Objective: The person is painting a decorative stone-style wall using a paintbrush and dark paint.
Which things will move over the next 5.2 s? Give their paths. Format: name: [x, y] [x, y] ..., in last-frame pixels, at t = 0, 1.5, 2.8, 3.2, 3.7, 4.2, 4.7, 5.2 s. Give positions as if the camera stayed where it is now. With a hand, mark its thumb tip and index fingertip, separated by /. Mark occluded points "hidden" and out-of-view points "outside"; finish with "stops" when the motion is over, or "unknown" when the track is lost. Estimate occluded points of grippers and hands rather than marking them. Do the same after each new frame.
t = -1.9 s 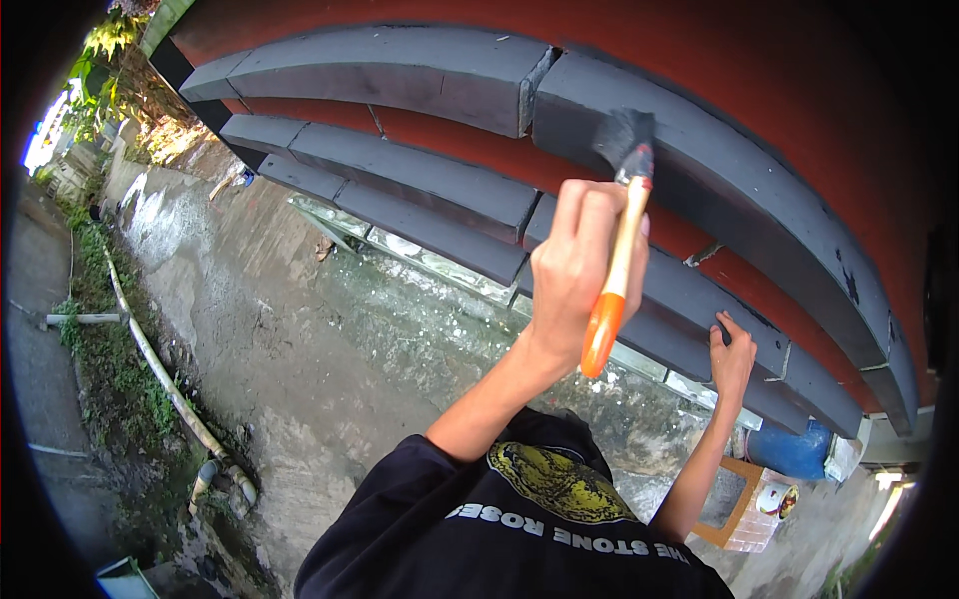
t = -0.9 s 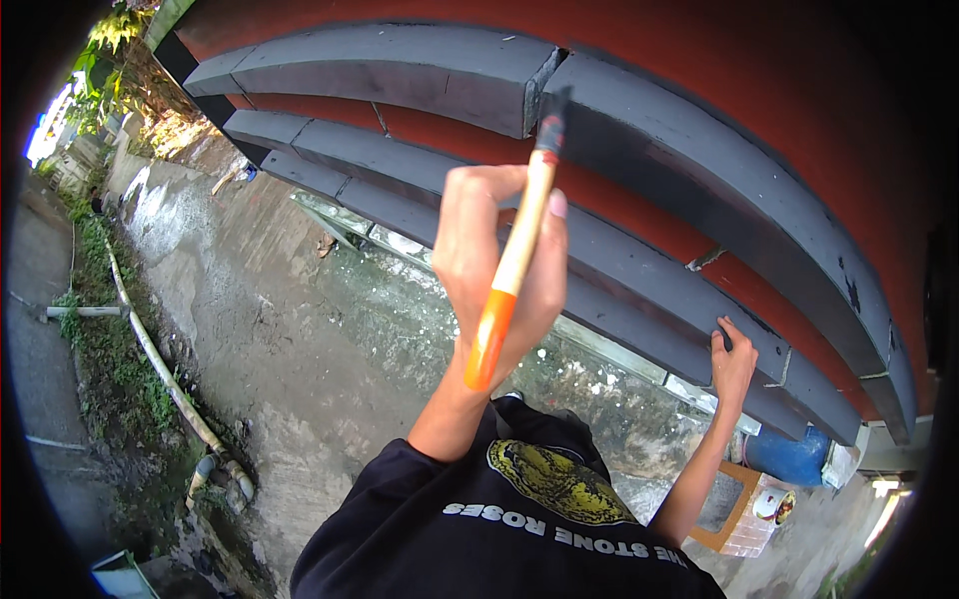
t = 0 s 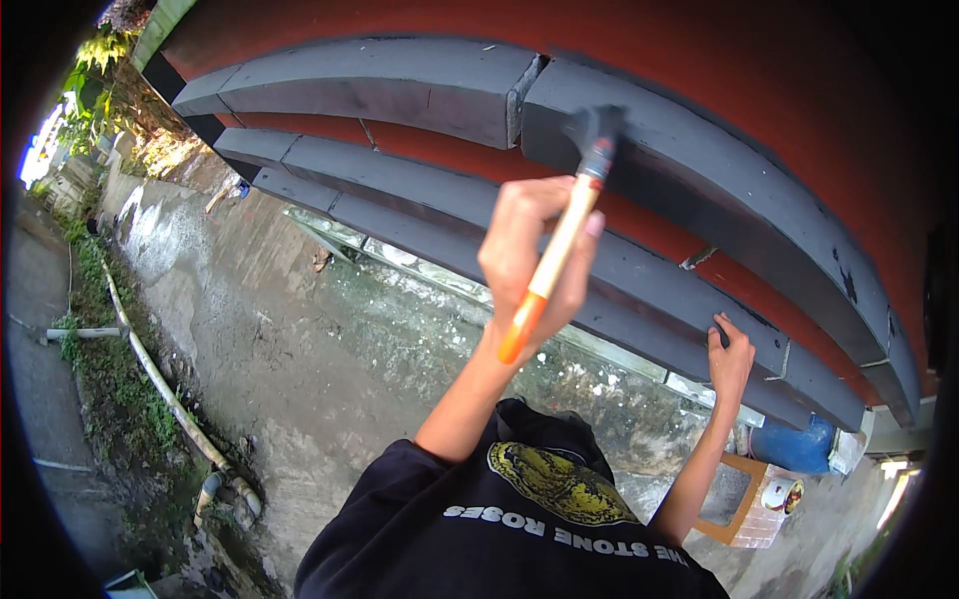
paintbrush with orange-tipped wooden handle: [565, 235] [596, 257] [654, 330] [589, 333] [698, 299] [803, 395] [740, 313] [798, 376]
left hand: [585, 216]/[566, 199] [612, 232]/[599, 219] [683, 316]/[671, 289] [608, 324]/[605, 306] [565, 328]/[554, 276] [560, 271]/[545, 233] [560, 286]/[544, 250] [556, 294]/[545, 250]
right hand: [715, 332]/[719, 318] [713, 335]/[717, 318] [717, 335]/[721, 318] [594, 343]/[611, 309] [685, 281]/[702, 266] [800, 364]/[818, 354] [727, 300]/[749, 282] [793, 349]/[813, 341]

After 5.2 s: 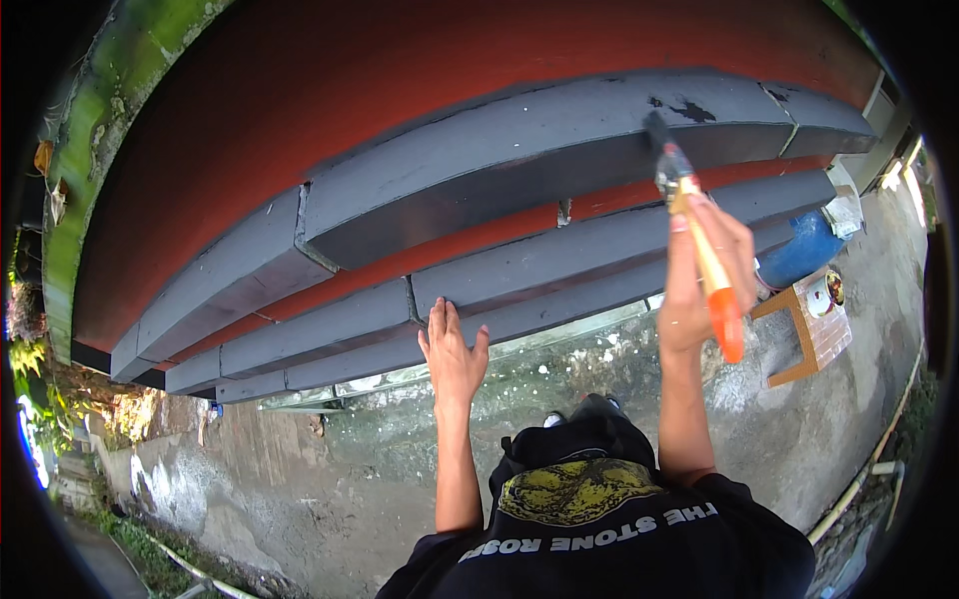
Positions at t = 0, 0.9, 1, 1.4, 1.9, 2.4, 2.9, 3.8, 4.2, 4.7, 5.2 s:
paintbrush with orange-tipped wooden handle: [701, 240] [569, 246] [637, 225] [664, 226] [767, 239] [549, 304] [483, 303] [466, 335] [655, 252] [417, 332] [400, 304]
left hand: [480, 331]/[446, 305] [478, 333]/[446, 306] [477, 333]/[446, 306] [478, 332]/[447, 305] [481, 332]/[447, 305] [483, 335]/[450, 305] [490, 332]/[451, 303] [495, 328]/[463, 301] [482, 335]/[451, 305] [490, 336]/[459, 307] [499, 327]/[475, 298]
right hand: [678, 222]/[688, 199] [567, 238]/[570, 212] [615, 212]/[623, 184] [634, 219]/[653, 193] [751, 220]/[765, 208] [549, 308]/[551, 287] [476, 311]/[463, 299] [465, 342]/[448, 331] [641, 249]/[640, 233] [410, 330]/[390, 316] [395, 304]/[377, 291]

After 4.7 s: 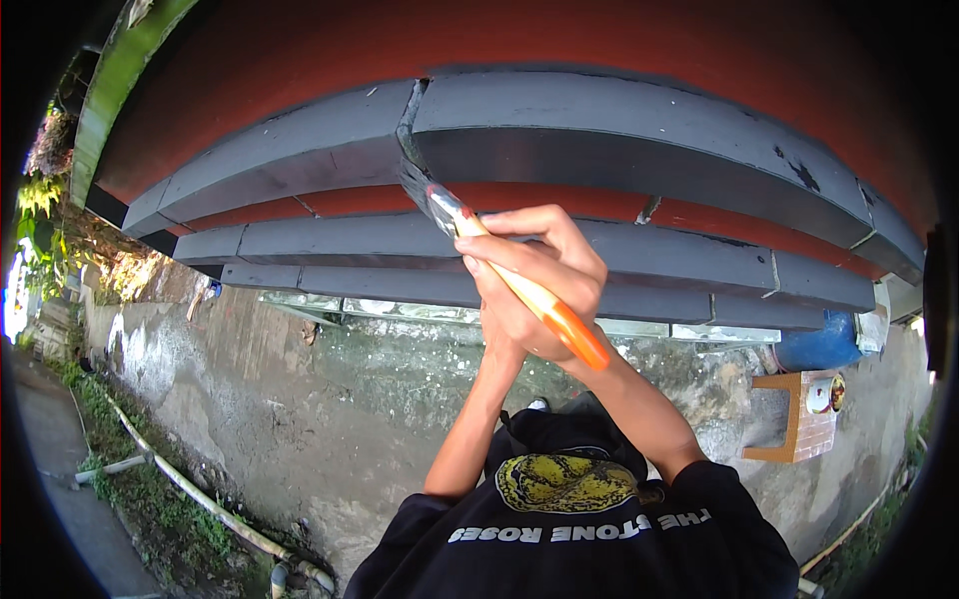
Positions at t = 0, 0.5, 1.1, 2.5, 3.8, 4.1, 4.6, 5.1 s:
paintbrush with orange-tipped wooden handle: [502, 267] [494, 232] [686, 237] [832, 273] [845, 312] [784, 297] [808, 284] [806, 300]
left hand: [534, 302]/[512, 262] [548, 296]/[533, 259] [524, 299]/[503, 256] [595, 289]/[577, 249] [580, 284]/[562, 251] [584, 281]/[565, 251] [589, 284]/[577, 252] [590, 293]/[585, 252]
right hand: [492, 263]/[483, 240] [486, 231]/[478, 209] [678, 240]/[683, 224] [833, 284]/[838, 275] [839, 305]/[846, 300] [784, 297]/[794, 290] [804, 290]/[811, 284] [802, 296]/[808, 291]

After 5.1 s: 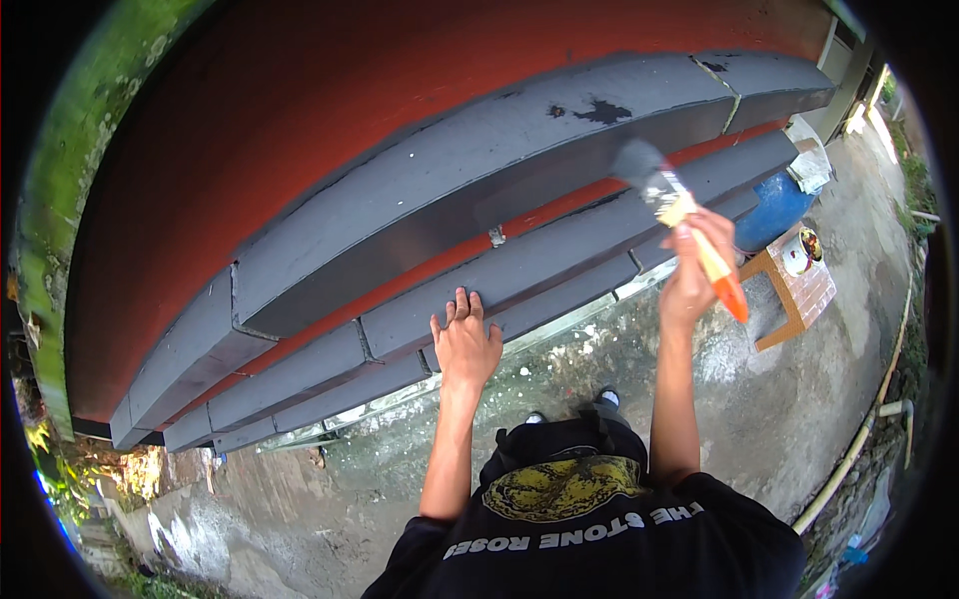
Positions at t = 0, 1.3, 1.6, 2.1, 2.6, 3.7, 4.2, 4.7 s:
paintbrush with orange-tipped wooden handle: [688, 229] [503, 296] [535, 302] [646, 267] [447, 310] [343, 369] [336, 372] [425, 355]
left hand: [491, 330]/[469, 296] [496, 335]/[482, 297] [495, 332]/[481, 296] [492, 332]/[479, 295] [494, 334]/[480, 296] [488, 341]/[477, 311] [504, 342]/[490, 296] [499, 341]/[488, 299]
right hand: [680, 228]/[685, 218] [507, 314]/[503, 304] [534, 322]/[535, 306] [635, 272]/[640, 254] [448, 317]/[441, 301] [336, 372]/[321, 360] [331, 371]/[318, 357] [425, 353]/[420, 340]

